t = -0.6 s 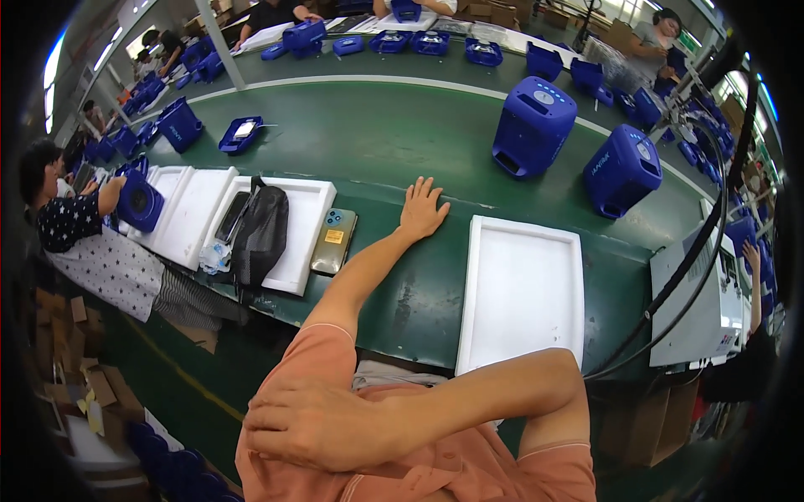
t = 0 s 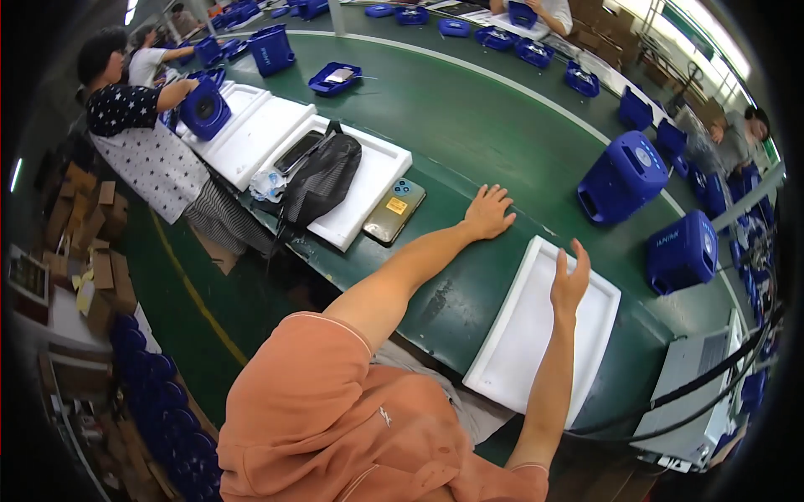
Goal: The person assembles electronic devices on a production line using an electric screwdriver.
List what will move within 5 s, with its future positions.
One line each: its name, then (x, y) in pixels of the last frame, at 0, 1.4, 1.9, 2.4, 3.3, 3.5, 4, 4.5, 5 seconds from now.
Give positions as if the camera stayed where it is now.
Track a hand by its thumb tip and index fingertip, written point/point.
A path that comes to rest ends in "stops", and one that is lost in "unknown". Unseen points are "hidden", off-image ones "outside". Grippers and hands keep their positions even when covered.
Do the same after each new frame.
right hand: (562, 252)/(575, 239) (554, 274)/(570, 256) (555, 274)/(571, 255) (554, 275)/(570, 257) (553, 275)/(569, 259) (554, 271)/(570, 255) stops

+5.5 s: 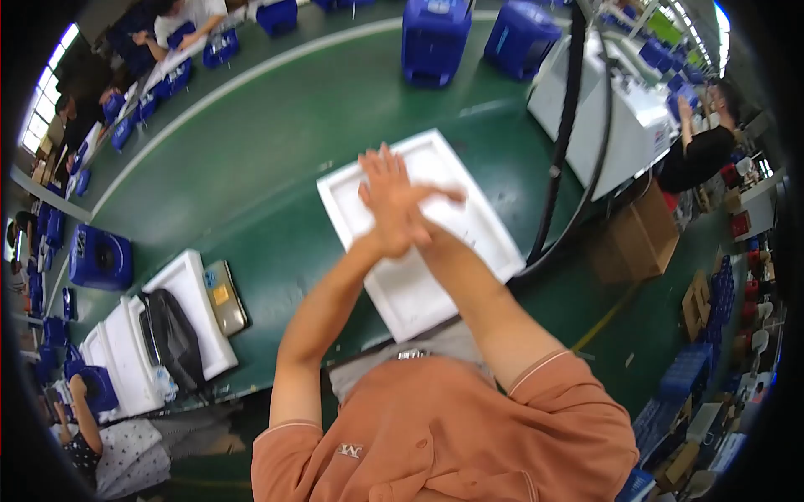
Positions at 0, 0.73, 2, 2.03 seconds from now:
left hand: (384, 223)/(426, 187) (486, 268)/(464, 258) (88, 254)/(100, 255) (93, 250)/(99, 249)
right hand: (361, 186)/(360, 157) (370, 182)/(359, 158) (377, 187)/(370, 161) (378, 187)/(371, 160)

